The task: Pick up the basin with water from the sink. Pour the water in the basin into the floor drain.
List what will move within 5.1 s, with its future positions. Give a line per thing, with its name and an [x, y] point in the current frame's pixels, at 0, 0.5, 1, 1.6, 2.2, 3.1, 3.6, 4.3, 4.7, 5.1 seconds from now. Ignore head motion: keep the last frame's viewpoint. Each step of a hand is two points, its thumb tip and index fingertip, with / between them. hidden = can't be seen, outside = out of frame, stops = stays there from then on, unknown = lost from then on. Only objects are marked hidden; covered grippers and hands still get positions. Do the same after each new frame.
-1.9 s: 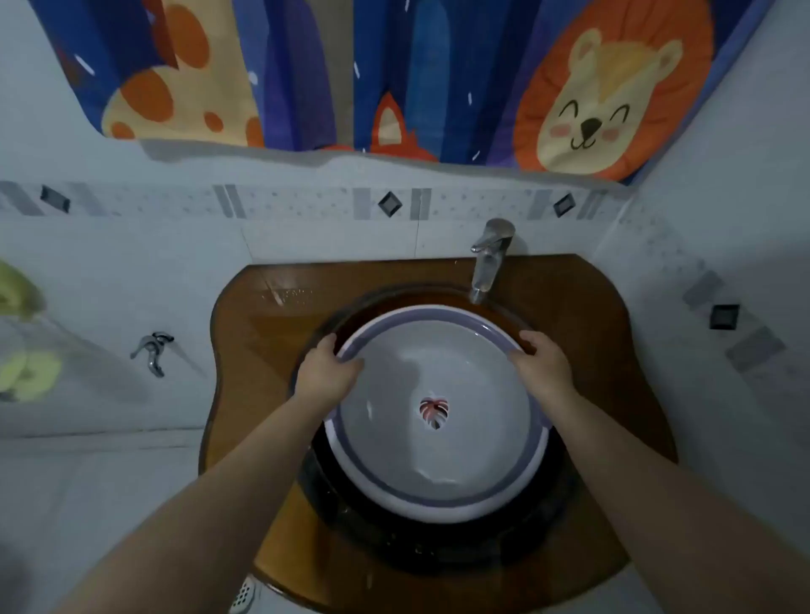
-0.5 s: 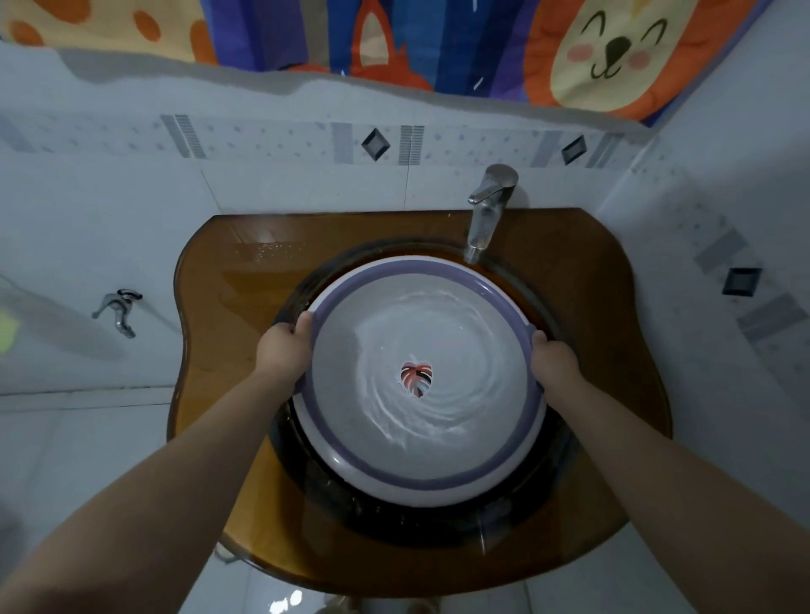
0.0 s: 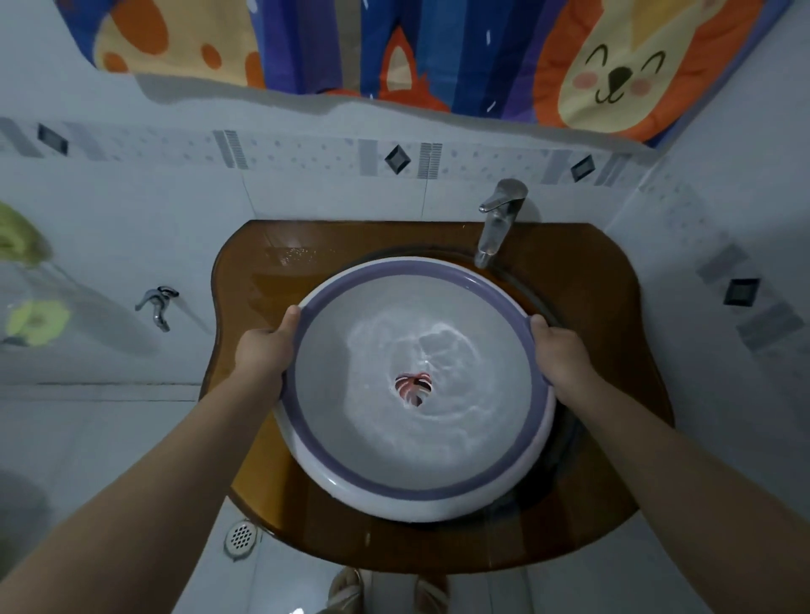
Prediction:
white basin with purple rim: [414, 386] [395, 374] [278, 430] outside outside [31, 588] [123, 556] [174, 528] [179, 514] [181, 514]
left hand: [292, 303]/[292, 344] [217, 304]/[227, 344] outside/[42, 464] outside outside outside outside [85, 588]/[110, 596] [94, 567]/[117, 576] [98, 567]/[120, 577]
right hand: [532, 315]/[525, 354] [512, 254]/[502, 287] [363, 258]/[365, 298] [57, 383]/[96, 414] outside [61, 467]/[73, 484] [136, 469]/[148, 481] [185, 452]/[200, 462] [195, 443]/[205, 454] [197, 443]/[210, 453]

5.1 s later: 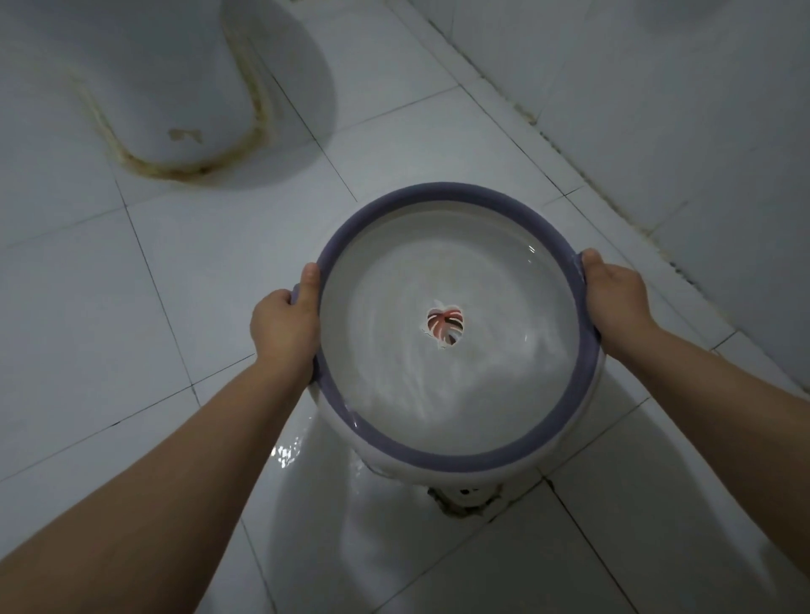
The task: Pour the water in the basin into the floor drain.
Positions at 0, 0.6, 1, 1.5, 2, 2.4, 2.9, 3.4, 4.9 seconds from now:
white basin with purple rim: [454, 332] [468, 332] [470, 334] [471, 329] [473, 329] [472, 328] [472, 327] [477, 327] [480, 323]
left hand: [304, 259]/[307, 312] [321, 263]/[324, 308] [324, 267]/[328, 312] [329, 266]/[329, 310] [334, 265]/[335, 308] stops
right hand: [586, 248]/[573, 288] [603, 252]/[589, 291] [604, 256]/[589, 293] [608, 254]/[589, 292] [610, 258]/[591, 293] [608, 256]/[591, 293] [614, 253]/[593, 289] [623, 253]/[600, 291] [637, 244]/[607, 280]

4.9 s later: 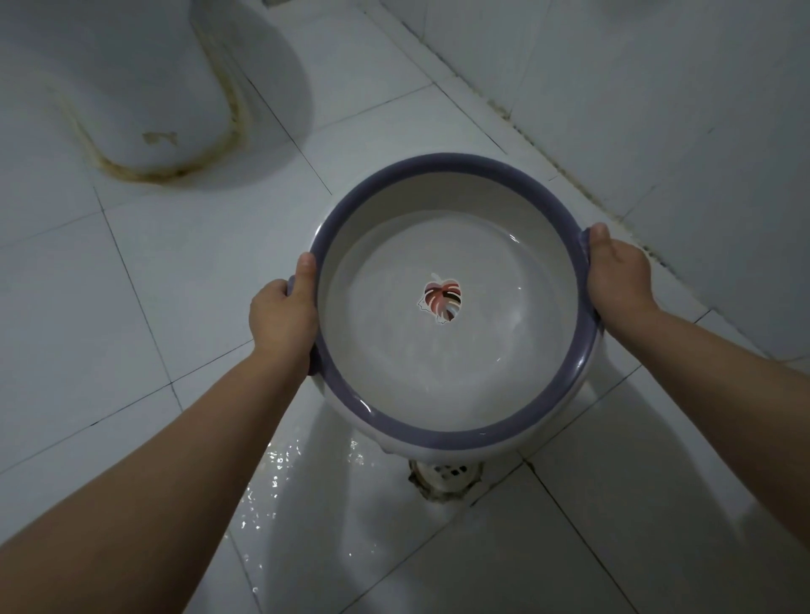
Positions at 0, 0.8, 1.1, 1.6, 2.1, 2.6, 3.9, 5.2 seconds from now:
left hand: [299, 249]/[309, 296] [295, 253]/[303, 303] [297, 253]/[304, 304] [298, 256]/[303, 303] [295, 255]/[300, 308] [289, 259]/[298, 307] [280, 259]/[292, 307] [296, 258]/[304, 309]

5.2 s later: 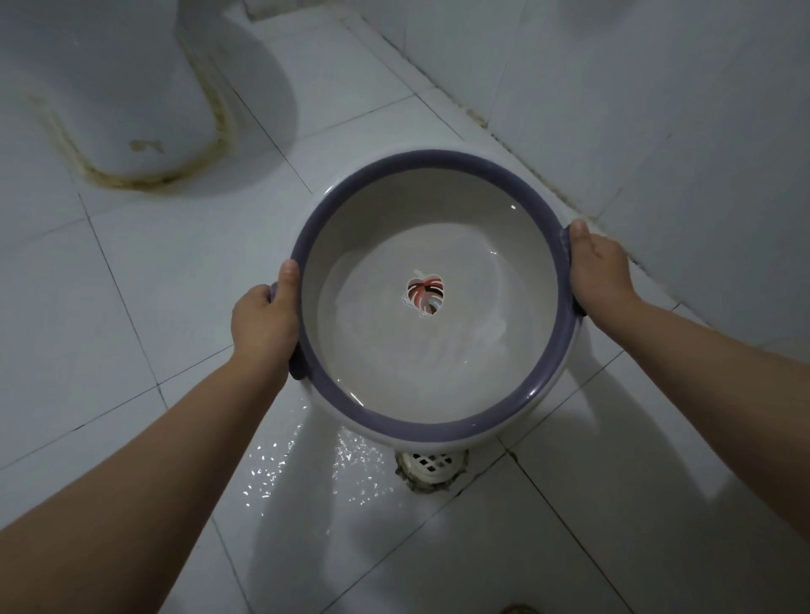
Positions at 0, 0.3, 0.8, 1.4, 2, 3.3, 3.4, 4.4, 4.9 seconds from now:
left hand: [282, 256]/[291, 306] [284, 257]/[291, 308] [283, 258]/[285, 312] [285, 257]/[290, 311] [284, 257]/[286, 311] [282, 259]/[284, 313] [283, 260]/[280, 314] [273, 270]/[284, 312] [268, 276]/[278, 319]

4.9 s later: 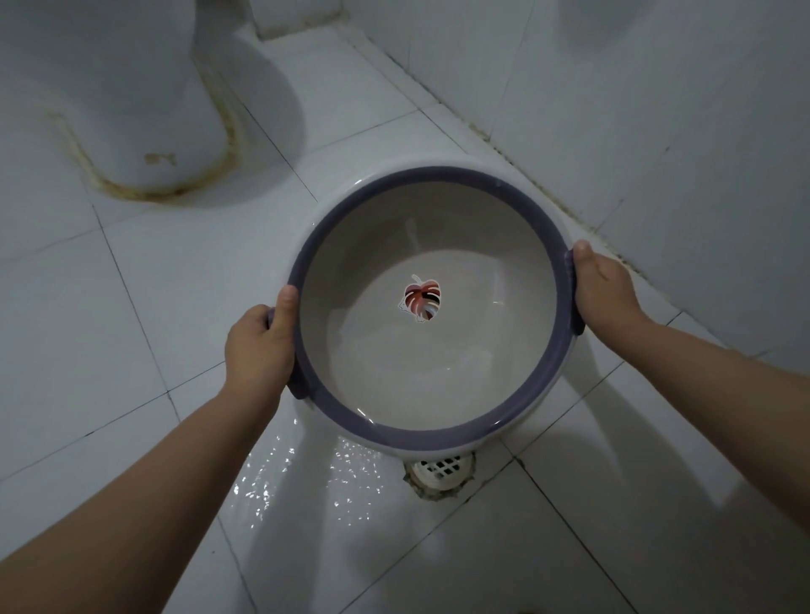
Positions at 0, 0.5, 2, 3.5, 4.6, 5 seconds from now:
white basin with purple rim: [432, 306] [434, 305] [440, 307] [441, 301] [447, 300] [453, 306]
left hand: [281, 283]/[289, 325] [282, 284]/[283, 325] [291, 286]/[284, 333] [289, 301]/[284, 341] [290, 322]/[282, 350] [282, 334]/[280, 360]
right hand: [580, 241]/[559, 274] [586, 240]/[564, 274] [592, 255]/[579, 283] [598, 271]/[587, 278] [611, 272]/[612, 277] [626, 291]/[636, 296]

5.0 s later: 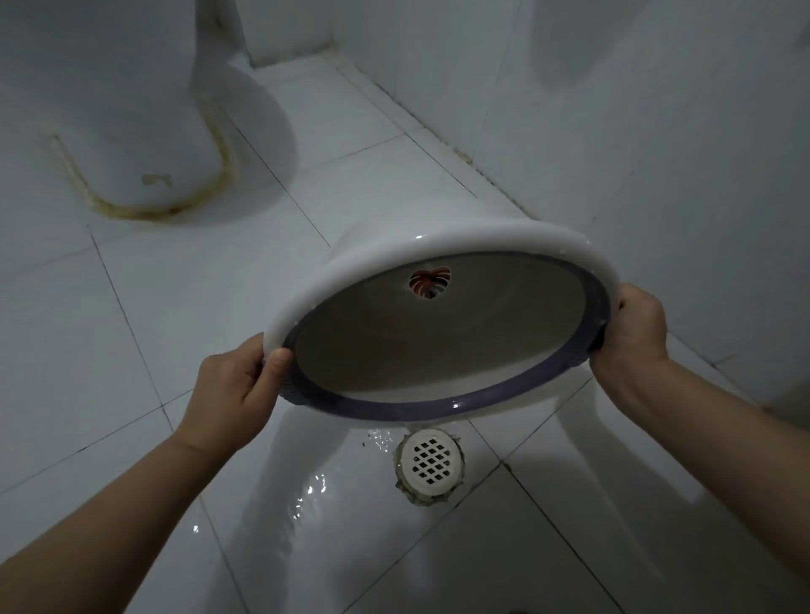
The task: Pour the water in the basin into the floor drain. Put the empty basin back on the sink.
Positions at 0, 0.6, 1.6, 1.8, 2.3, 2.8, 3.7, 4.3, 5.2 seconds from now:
white basin with purple rim: [440, 317] [451, 332] [450, 345] [445, 344] [418, 351] [399, 361] [375, 283] outside hidden
left hand: [282, 344]/[278, 370] [290, 360]/[287, 381] [283, 367]/[268, 407] [281, 359]/[272, 398] [266, 316]/[266, 361] [254, 288]/[271, 332] [234, 183]/[240, 241] outside unknown
right hand: [596, 302]/[605, 306] [612, 330]/[615, 339] [613, 332]/[607, 337] [608, 327]/[601, 330] [568, 288]/[558, 305] [508, 287]/[509, 302] [495, 215]/[491, 242] outside unknown

